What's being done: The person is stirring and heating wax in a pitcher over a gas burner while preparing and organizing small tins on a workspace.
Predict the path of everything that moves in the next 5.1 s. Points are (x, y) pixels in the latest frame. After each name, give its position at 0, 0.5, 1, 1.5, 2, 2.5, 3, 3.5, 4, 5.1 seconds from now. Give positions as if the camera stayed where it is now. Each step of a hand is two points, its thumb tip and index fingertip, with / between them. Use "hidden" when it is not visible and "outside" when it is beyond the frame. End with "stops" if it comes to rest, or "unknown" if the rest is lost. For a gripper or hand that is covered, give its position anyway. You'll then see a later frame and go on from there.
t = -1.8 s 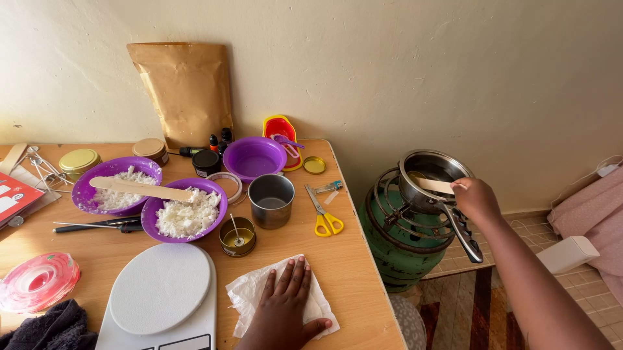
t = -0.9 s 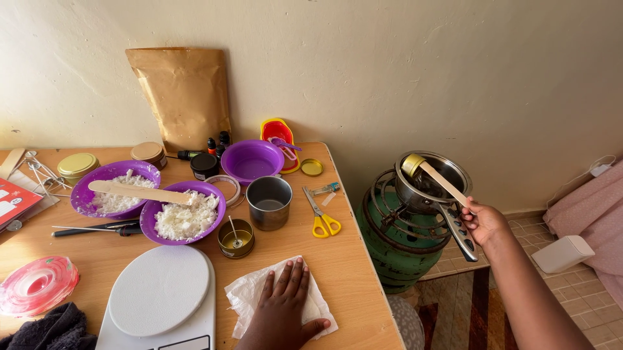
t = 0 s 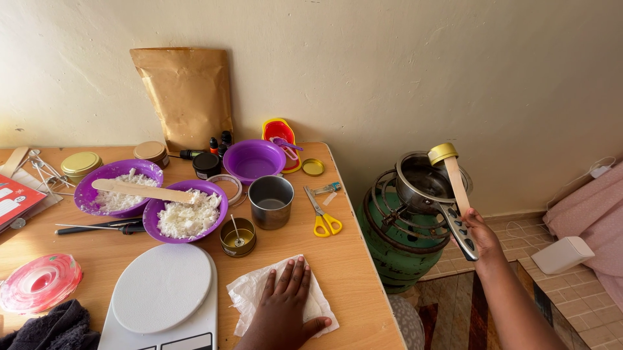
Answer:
wooden stirring stick: (457, 185) (467, 183) (481, 169) (400, 244) (367, 282) (343, 275) (327, 275) (343, 271) (302, 235) (302, 235)
small empty gold tin: (442, 153) (453, 151) (456, 127) (361, 207) (321, 257) (287, 264) (273, 269) (258, 263) (252, 258) (268, 256)
white paper tissue: (278, 296) (278, 296) (278, 296) (289, 317) (281, 300) (265, 284) (277, 306) (268, 291) (260, 278) (271, 274)
left hand: (330, 321)/(308, 265) (333, 317)/(308, 265) (290, 264)/(276, 239) (274, 286)/(263, 263) (271, 271)/(275, 269) (249, 260)/(268, 251) (262, 257)/(277, 256) (244, 257)/(260, 246) (235, 256)/(248, 237) (263, 266)/(239, 228)
right hand: (467, 209)/(468, 209) (477, 208)/(478, 210) (492, 202)/(503, 198) (427, 267)/(424, 273) (397, 302)/(400, 305) (381, 289)/(382, 287) (381, 287)/(366, 276) (354, 288)/(354, 270) (318, 235)/(318, 216) (291, 236)/(265, 235)

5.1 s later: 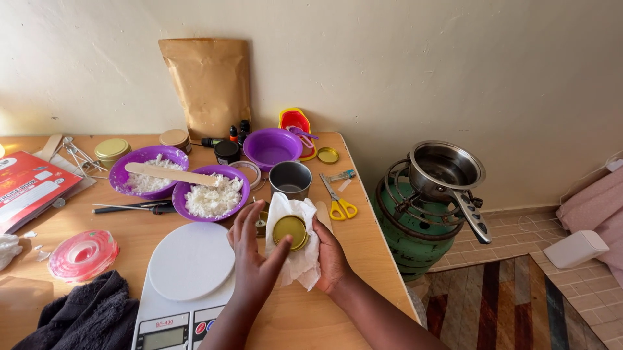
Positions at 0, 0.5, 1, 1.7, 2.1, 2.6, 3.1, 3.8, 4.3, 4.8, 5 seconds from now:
small empty gold tin: (290, 232) (292, 234) (301, 235) (305, 226) (298, 232) (287, 227) (306, 229) (310, 234) stops
white paper tissue: (297, 243) (303, 246) (305, 249) (309, 246) (305, 248) (300, 243) (304, 248) (309, 253) stops
left hand: (288, 239)/(264, 204) (305, 252)/(280, 223) (308, 256)/(288, 213) (298, 248)/(285, 230) (307, 250)/(283, 227) (301, 240)/(275, 221) (320, 261)/(268, 211) (328, 264)/(298, 220) (319, 255)/(286, 223) (319, 253)/(293, 239) (314, 251)/(292, 229)
right hand: (311, 214)/(286, 214) (307, 215)/(295, 209) (315, 214)/(290, 217) (317, 210)/(301, 208) (314, 214)/(310, 206) (304, 228)/(302, 201) (323, 213)/(300, 206) (326, 219)/(309, 220) (324, 217)/(310, 214) (328, 209)/(309, 216) (328, 208)/(322, 212)

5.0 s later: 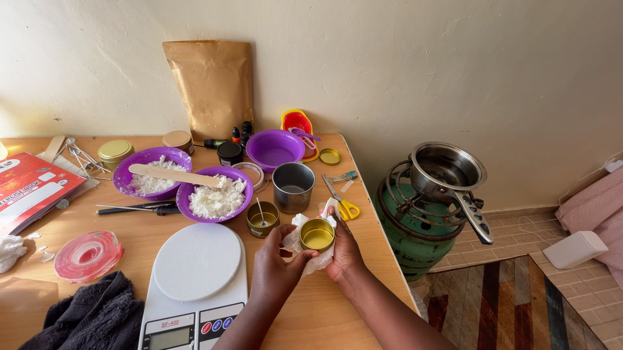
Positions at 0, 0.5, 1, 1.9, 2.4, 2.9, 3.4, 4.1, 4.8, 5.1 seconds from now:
small empty gold tin: (316, 235) (304, 225) (307, 237) (314, 230) (311, 236) (298, 227) (309, 218) (312, 219) (299, 224) (298, 222)
white paper tissue: (315, 253) (309, 239) (319, 227) (323, 226) (323, 225) (310, 231) stops
left hand: (318, 250)/(296, 229) (298, 239)/(287, 219) (322, 259)/(280, 209) (324, 253)/(295, 225) (324, 256)/(296, 227) (305, 240)/(285, 218) (309, 247)/(296, 234) (287, 248)/(300, 232) (296, 233)/(288, 228) (299, 235)/(290, 231)
right hand: (331, 208)/(325, 212) (324, 211)/(302, 205) (321, 213)/(309, 214) (330, 209)/(313, 211) (323, 210)/(310, 216) (319, 214)/(296, 214) (334, 209)/(307, 207) (333, 208)/(304, 209) (320, 213)/(302, 205) (303, 229)/(302, 213)

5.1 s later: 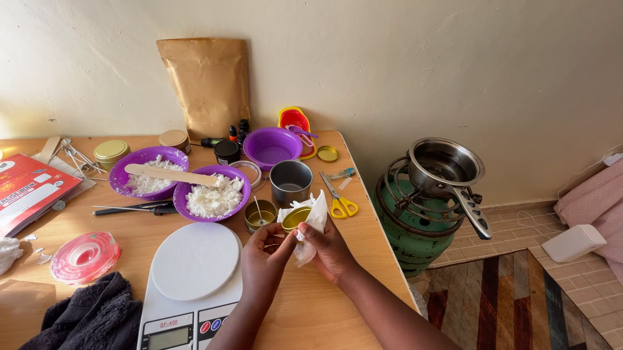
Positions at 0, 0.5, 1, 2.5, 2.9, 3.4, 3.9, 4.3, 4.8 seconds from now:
small empty gold tin: (296, 220) (300, 223) (307, 222) (299, 222) (291, 226) (299, 228) (304, 225) (292, 229) (303, 238)
white paper tissue: (311, 226) (316, 223) (323, 220) (320, 221) (317, 217) (320, 223) (324, 221) (319, 217) (325, 227)
left hand: (297, 233)/(287, 229) (295, 235)/(289, 221) (294, 230)/(281, 224) (297, 233)/(276, 219) (307, 239)/(283, 220) (310, 247)/(288, 214) (302, 244)/(284, 224) (308, 242)/(287, 216) (317, 263)/(299, 221)
right hand: (301, 226)/(300, 211) (321, 209)/(308, 201) (329, 205)/(318, 202) (321, 209)/(311, 202) (305, 223)/(307, 216) (321, 210)/(310, 207) (327, 207)/(315, 201) (309, 221)/(309, 216) (317, 212)/(310, 212)

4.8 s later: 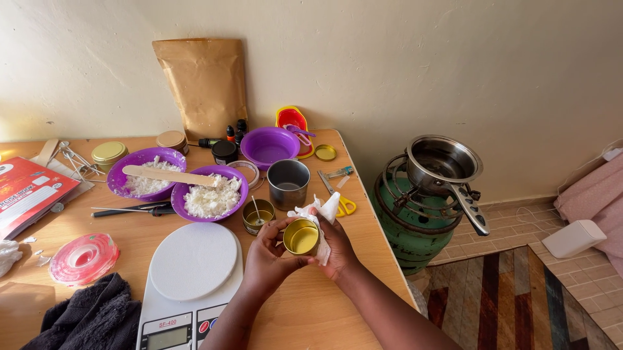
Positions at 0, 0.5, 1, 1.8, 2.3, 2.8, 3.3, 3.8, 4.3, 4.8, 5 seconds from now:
small empty gold tin: (301, 236) (301, 226) (287, 232) (299, 238) (287, 229) (276, 226) (284, 231) (289, 234) (288, 234) (293, 236) (294, 236)
white paper tissue: (322, 225) (322, 224) (316, 222) (333, 222) (325, 209) (301, 218) (291, 229) (291, 229) (291, 229) (292, 238) (294, 240)
left hand: (314, 260)/(296, 219) (304, 243)/(285, 221) (303, 240)/(295, 221) (305, 259)/(302, 216) (301, 249)/(286, 208) (292, 245)/(270, 209) (292, 248)/(282, 212) (293, 251)/(292, 212) (291, 250)/(287, 213) (293, 253)/(292, 215) (296, 253)/(292, 216)
right hand: (315, 210)/(307, 210) (321, 205)/(311, 201) (306, 216)/(307, 213) (327, 212)/(335, 200) (323, 213)/(340, 201) (307, 230)/(303, 198) (299, 238)/(306, 241) (299, 244)/(284, 235) (302, 248)/(281, 247) (309, 252)/(300, 248) (312, 251)/(302, 250)

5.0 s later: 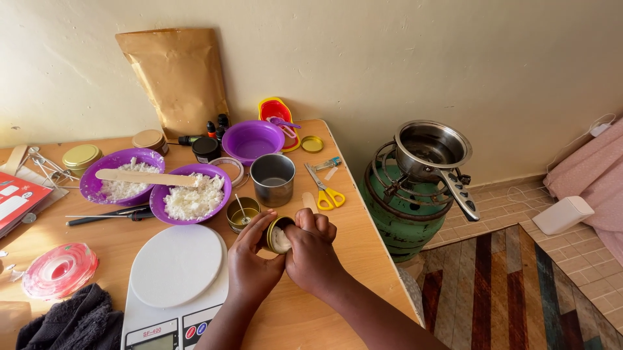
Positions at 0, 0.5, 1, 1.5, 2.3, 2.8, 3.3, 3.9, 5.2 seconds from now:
small empty gold tin: (279, 234) (278, 236) (273, 229) (267, 229) (267, 229) (268, 229) (263, 225) (270, 227) (271, 233)
white paper tissue: (280, 238) (277, 237) (274, 235) (269, 235) hidden hidden (264, 222) (272, 216) hidden
left hand: (283, 251)/(276, 214) (278, 254)/(276, 215) (272, 250)/(270, 209) (274, 245)/(260, 207) (272, 245)/(263, 212) (272, 245)/(261, 211) (268, 241)/(254, 208) (270, 248)/(264, 211) (268, 253)/(266, 214)
right hand: (299, 248)/(289, 247) (291, 252)/(286, 257) (284, 259)/(266, 234) (293, 258)/(266, 226) (279, 269)/(265, 214) (277, 263)/(267, 215) (293, 252)/(267, 239) (288, 256)/(258, 233) (283, 257)/(269, 242)

